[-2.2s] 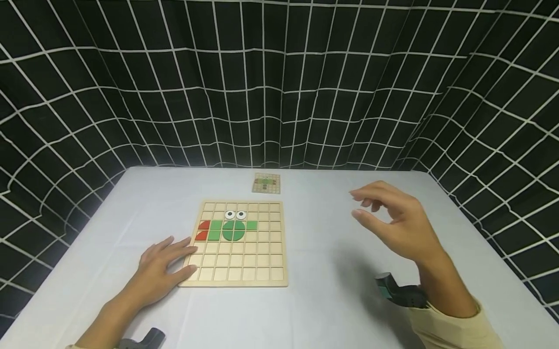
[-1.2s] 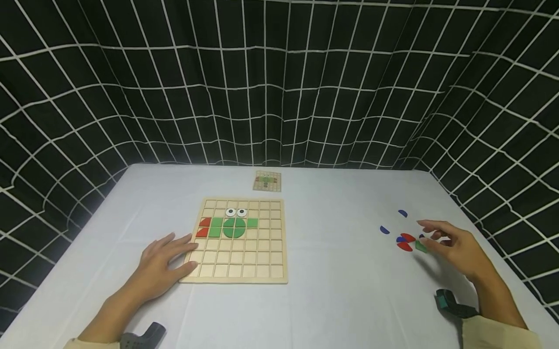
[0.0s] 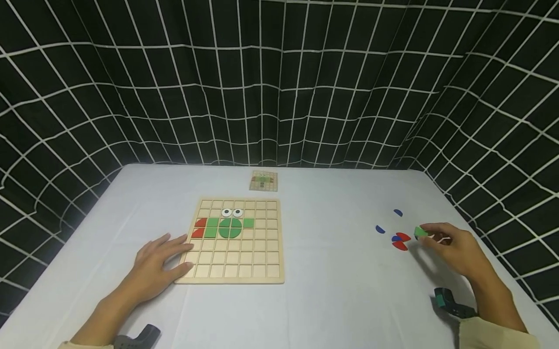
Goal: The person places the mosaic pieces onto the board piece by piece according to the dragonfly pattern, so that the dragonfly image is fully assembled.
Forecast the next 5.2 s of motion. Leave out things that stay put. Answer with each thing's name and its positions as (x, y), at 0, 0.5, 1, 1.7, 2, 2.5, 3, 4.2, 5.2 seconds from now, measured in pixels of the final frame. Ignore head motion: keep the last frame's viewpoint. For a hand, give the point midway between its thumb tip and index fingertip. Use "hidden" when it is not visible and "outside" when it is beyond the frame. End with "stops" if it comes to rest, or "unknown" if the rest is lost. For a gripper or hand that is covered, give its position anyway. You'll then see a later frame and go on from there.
green square tile: (421, 233) (399, 215) (356, 204) (300, 204) (281, 205) (258, 209) (250, 218) (247, 233) (248, 234)
right hand: (426, 234) (403, 220) (361, 209) (306, 207) (286, 207) (263, 211) (255, 218) (251, 232) (262, 213)

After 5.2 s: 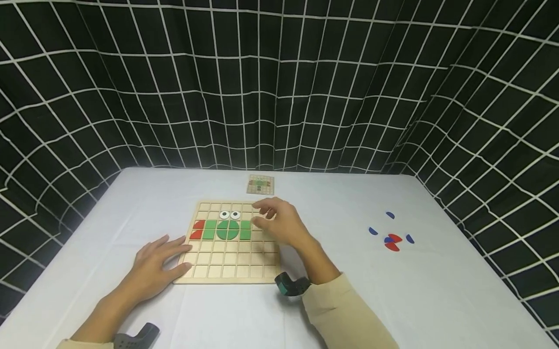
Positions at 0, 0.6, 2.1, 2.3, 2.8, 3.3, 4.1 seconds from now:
red quarter-circle tile: (395, 238) (395, 238) (395, 238) (396, 237) (399, 231) (397, 214) (344, 206)
right hand: (260, 214) (322, 205) (401, 235) (399, 240) (402, 234) (399, 214) (347, 206)

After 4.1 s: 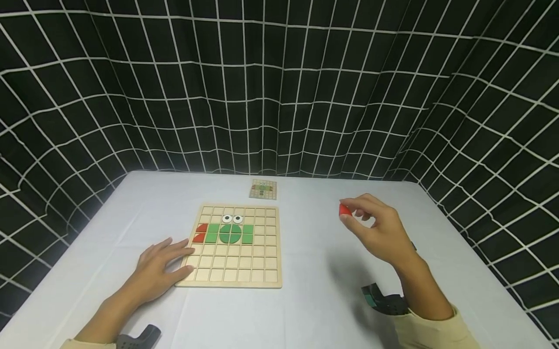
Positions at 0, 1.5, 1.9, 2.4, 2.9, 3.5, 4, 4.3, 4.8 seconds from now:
red quarter-circle tile: (345, 210) (262, 221) (258, 227) stops
right hand: (349, 211) (264, 221) (260, 226) (261, 229) (274, 212) (330, 210) (390, 215) (405, 221) (406, 240)

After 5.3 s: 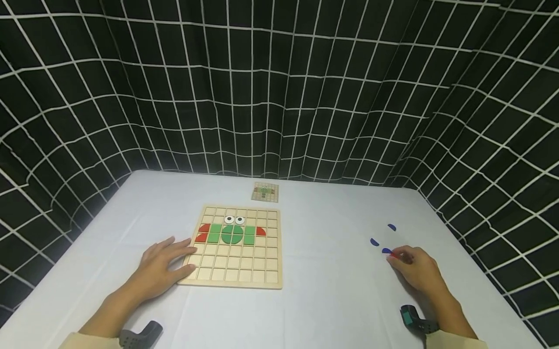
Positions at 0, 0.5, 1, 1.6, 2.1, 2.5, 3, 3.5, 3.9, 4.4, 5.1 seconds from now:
red quarter-circle tile: (396, 255) (397, 258) (403, 247) (383, 230) (336, 219) (298, 217) (270, 226) (261, 234) (260, 237) stops
right hand: (396, 258) (399, 256) (404, 248) (381, 230) (334, 220) (296, 217) (269, 226) (261, 234) (260, 238) (259, 239) (295, 215)

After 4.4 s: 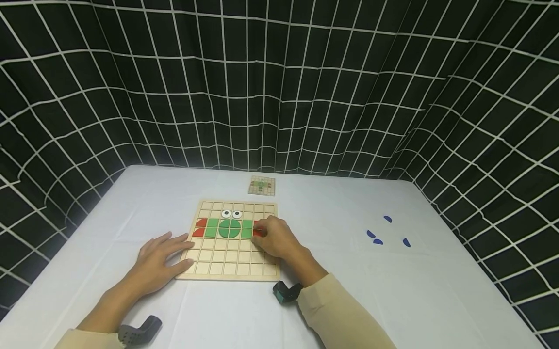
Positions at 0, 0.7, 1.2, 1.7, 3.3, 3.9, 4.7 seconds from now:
blue semicircle tile: (370, 234) (370, 234) hidden hidden hidden (365, 220) (293, 218)
right hand: (257, 234) (292, 210) (344, 203) (369, 211) (368, 230) (369, 220) (295, 220)

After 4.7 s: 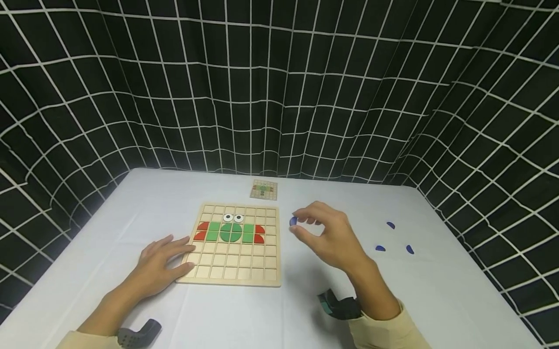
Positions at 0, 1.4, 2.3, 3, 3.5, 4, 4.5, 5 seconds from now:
blue semicircle tile: (293, 222) (224, 245) stops
right hand: (296, 224) (226, 245) (228, 247) (235, 233) (303, 234) (374, 220) (391, 236) (381, 249)

